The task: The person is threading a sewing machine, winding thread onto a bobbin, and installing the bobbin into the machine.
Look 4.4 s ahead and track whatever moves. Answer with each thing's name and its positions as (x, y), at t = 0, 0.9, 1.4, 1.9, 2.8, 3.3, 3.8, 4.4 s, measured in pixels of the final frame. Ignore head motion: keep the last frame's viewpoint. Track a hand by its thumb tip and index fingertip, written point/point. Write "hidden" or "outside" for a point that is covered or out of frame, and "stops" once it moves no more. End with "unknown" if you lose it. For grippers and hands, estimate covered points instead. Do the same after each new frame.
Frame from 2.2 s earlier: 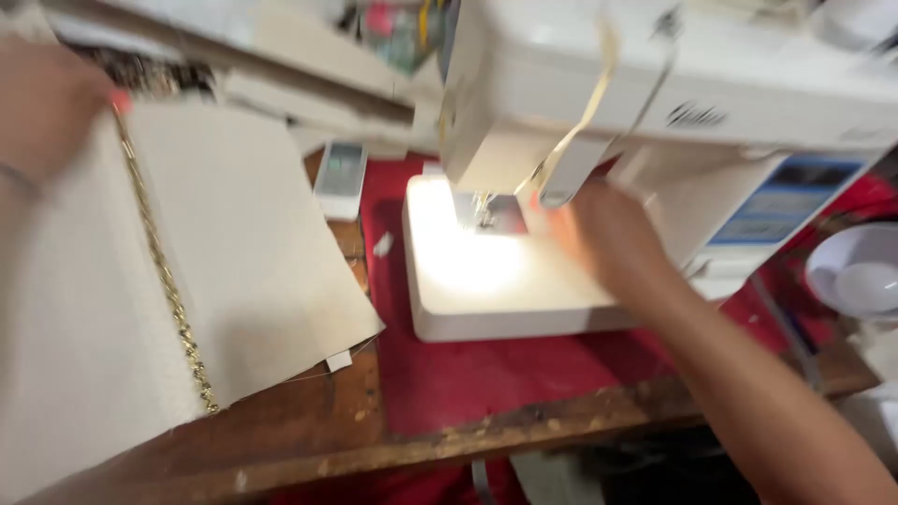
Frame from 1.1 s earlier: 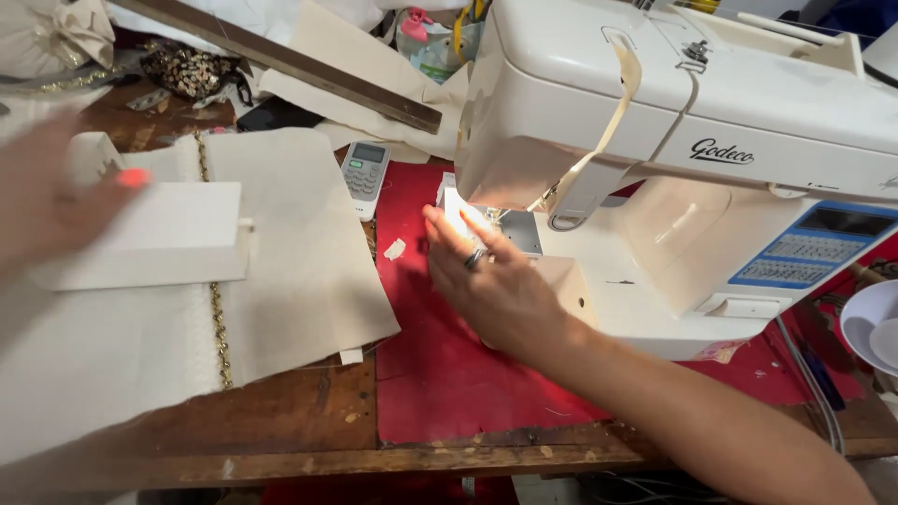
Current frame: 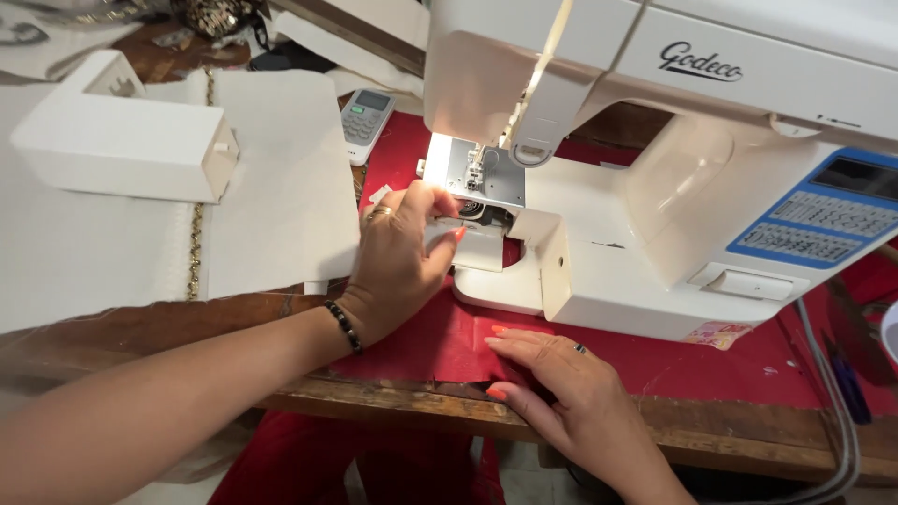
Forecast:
silver metal bobbin case: hidden (466, 216) (405, 258) (376, 309) stops
small bobbin with dark thread: hidden hidden (420, 230) (415, 220) (374, 256) (341, 286) (350, 358) (381, 375)
left hand: (453, 232)/(453, 213) (464, 230)/(446, 233) (393, 246)/(394, 232) (390, 293)/(393, 268) (430, 264)/(427, 250) (335, 295)/(335, 312) (375, 379)/(383, 345) (401, 392)/(422, 361)
right hand: (493, 394)/(491, 345) (511, 417)/(507, 368) (505, 400)/(496, 364) (447, 241)/(453, 244) (466, 184)/(484, 172) (486, 227)/(505, 249) (470, 371)/(462, 352) (440, 406)/(419, 402)

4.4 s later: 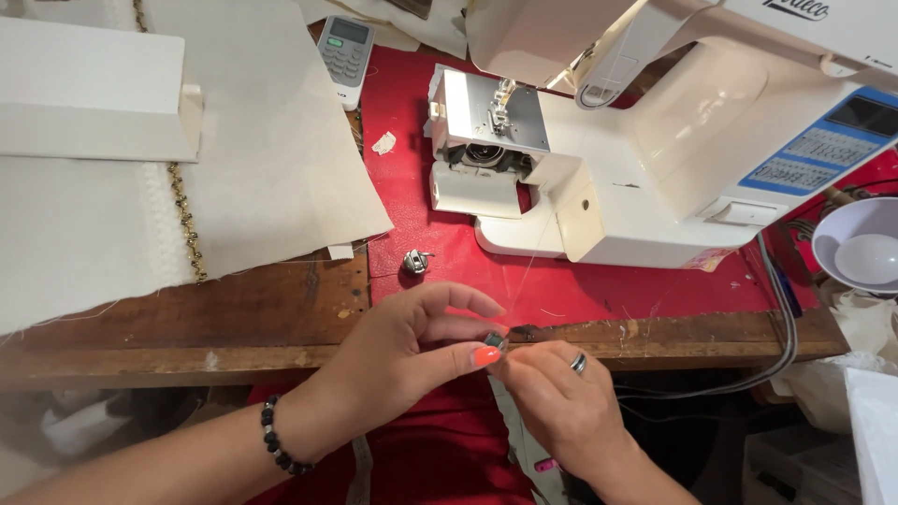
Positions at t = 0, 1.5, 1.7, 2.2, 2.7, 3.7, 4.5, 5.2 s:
small bobbin with dark thread: (494, 341) (520, 282) (524, 283) (525, 270) (622, 323) outside outside hidden
white thread strand: (523, 278) (534, 241) (538, 233) (532, 247) (523, 249) hidden hidden hidden
left hand: (490, 353)/(500, 321) (508, 292)/(519, 279) (495, 292)/(527, 277) (511, 284)/(501, 255) (521, 291)/(496, 259) (719, 407)/(700, 421) outside outside
right hand: (513, 361)/(494, 360) (529, 314)/(531, 302) (544, 270)/(544, 261) (528, 290)/(527, 294) (510, 305)/(531, 272) outside/(821, 455) outside outside

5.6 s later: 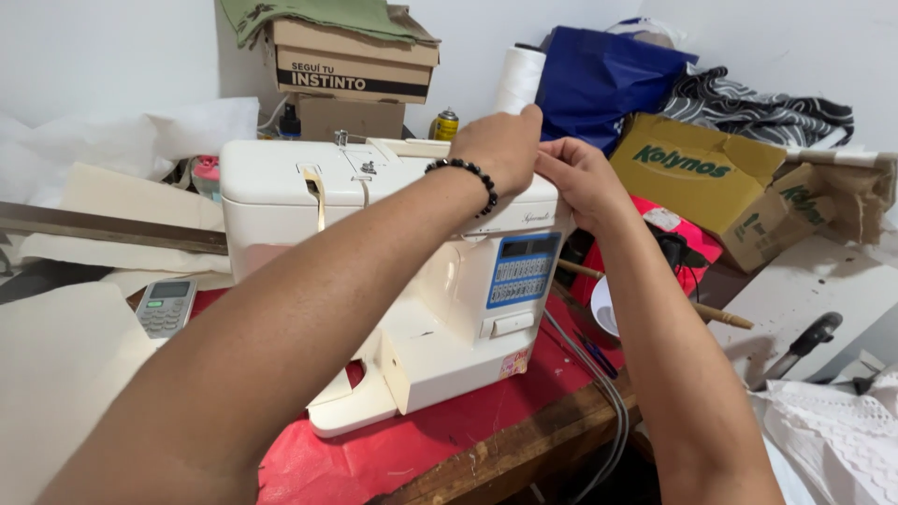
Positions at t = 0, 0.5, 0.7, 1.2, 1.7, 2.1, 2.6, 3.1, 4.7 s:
small bobbin with dark thread: hidden hidden hidden hidden (562, 176) (562, 176) (562, 176) hidden outside
left hand: (519, 150)/(522, 137) (372, 346)/(371, 329) unknown
right hand: (523, 157)/(530, 154) outside outside (554, 162)/(543, 174) (592, 165)/(555, 202) (581, 210)/(569, 192) (600, 228)/(593, 219) (552, 166)/(550, 161) outside

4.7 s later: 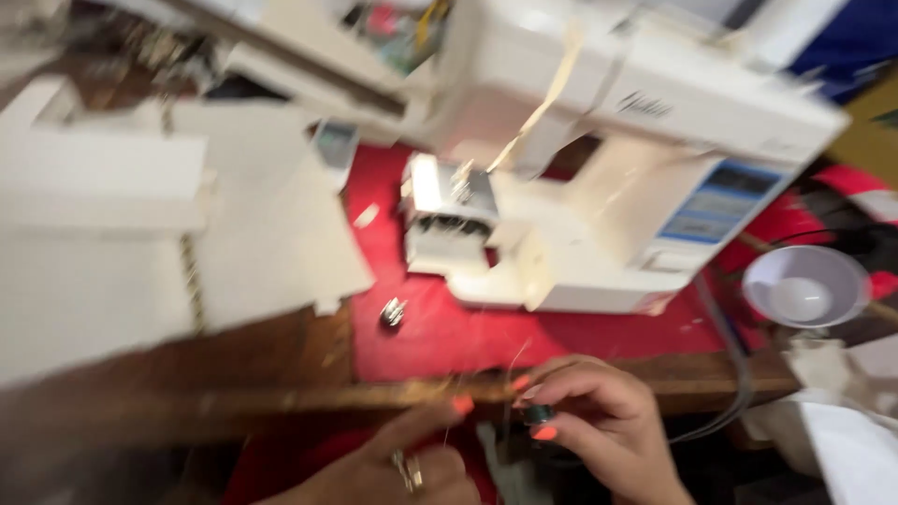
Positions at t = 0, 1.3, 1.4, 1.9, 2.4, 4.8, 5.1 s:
small bobbin with dark thread: (537, 415) (380, 486) (333, 492) (302, 483) (301, 464) (343, 440) (328, 421)
white thread strand: (516, 358) (411, 413) (406, 423) (364, 436) (311, 452) (381, 361) (360, 367)
left hand: (459, 490)/(474, 493) outside/(379, 487) (342, 500)/(338, 481) (305, 503)/(299, 472) (304, 485)/(302, 450) (345, 456)/(320, 444) (320, 444)/(304, 430)
right hand: (543, 421)/(542, 398) (422, 477)/(400, 463) (410, 485)/(387, 460) outside/(342, 500) (341, 438)/(318, 425) unknown

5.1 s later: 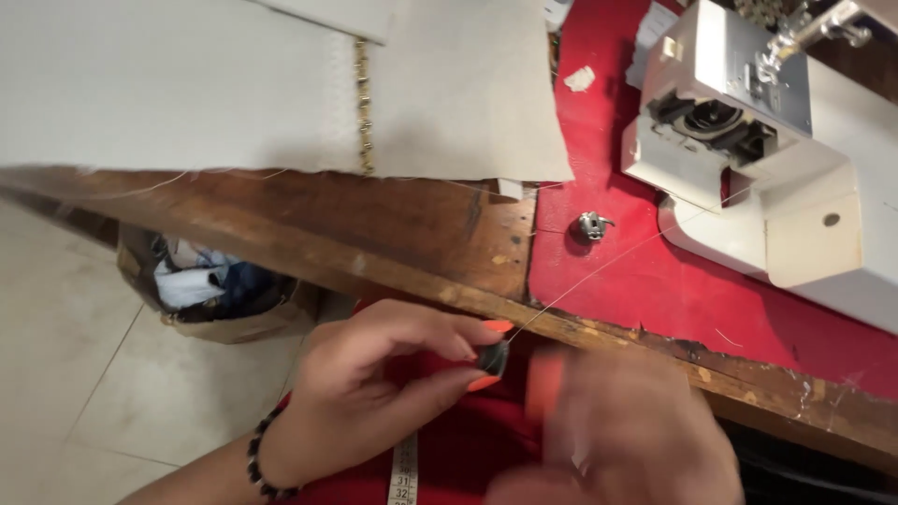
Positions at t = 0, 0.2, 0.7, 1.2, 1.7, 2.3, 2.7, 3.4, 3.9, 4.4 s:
small bobbin with dark thread: (492, 358) (494, 379) (521, 425) (521, 391) (532, 403) (556, 366) (569, 383) (610, 364) (661, 383) (707, 363)
white thread strand: (550, 304) (566, 288) (638, 325) (658, 354) (666, 333) (670, 339) (702, 330) (751, 352) hidden hidden
left hand: (474, 379)/(461, 357) (474, 392)/(454, 371) (496, 440)/(444, 414) (506, 407)/(463, 400) (515, 416)/(485, 421) (536, 378)/(498, 369) (552, 390)/(540, 367) (593, 369)/(568, 346) (635, 390)/(605, 374) (695, 369)/(653, 337)
right hand: (494, 474)/(571, 357) (486, 417)/(537, 287) (542, 372)/(533, 352) (514, 433)/(523, 420) (577, 395)/(590, 380) (557, 408)/(553, 397) (596, 389)/(612, 379) (615, 413)/(622, 409) (642, 360)/(644, 352) (735, 346)/(729, 343)

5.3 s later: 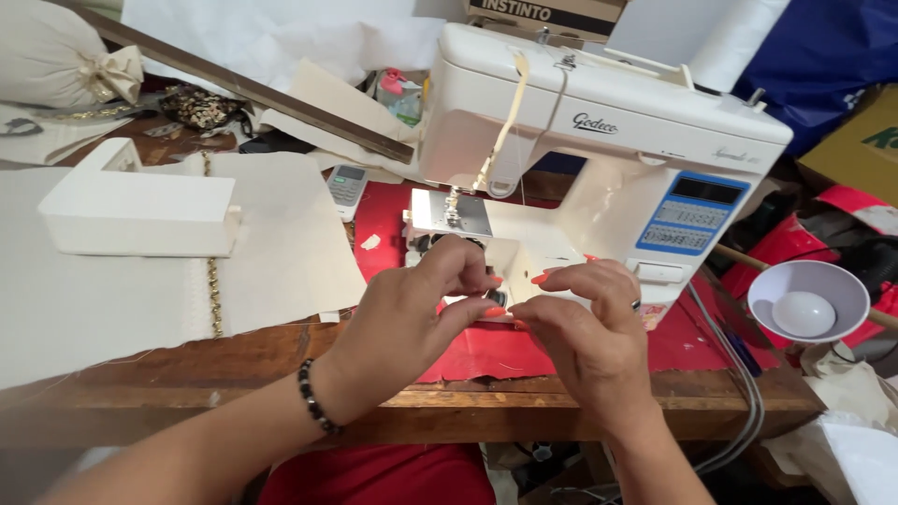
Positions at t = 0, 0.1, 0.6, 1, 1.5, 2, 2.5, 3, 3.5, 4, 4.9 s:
small bobbin with dark thread: (495, 297) (512, 322) (590, 352) (625, 415) (718, 210) (780, 74) (759, 94) (757, 93) hidden hidden hidden
white thread strand: (521, 245) (523, 257) (565, 268) (596, 350) (555, 356) hidden hidden hidden hidden hidden hidden
left hand: (491, 308)/(477, 281) (507, 333)/(488, 305) (587, 366)/(550, 332) (580, 315)/(604, 271) (659, 488)/(628, 500) (708, 86)/(718, 99) (709, 80)/(701, 113) (715, 67)/(715, 92) (750, 98)/(750, 113) stops
right hand: (522, 311)/(519, 310) (527, 313)/(528, 305) (581, 358)/(598, 331) (616, 410)/(618, 388) outside (784, 78)/(787, 59) (776, 94)/(768, 73) (790, 77)/(763, 79) (764, 109)/(795, 68) (751, 112)/(753, 102) (762, 115)/(760, 102)

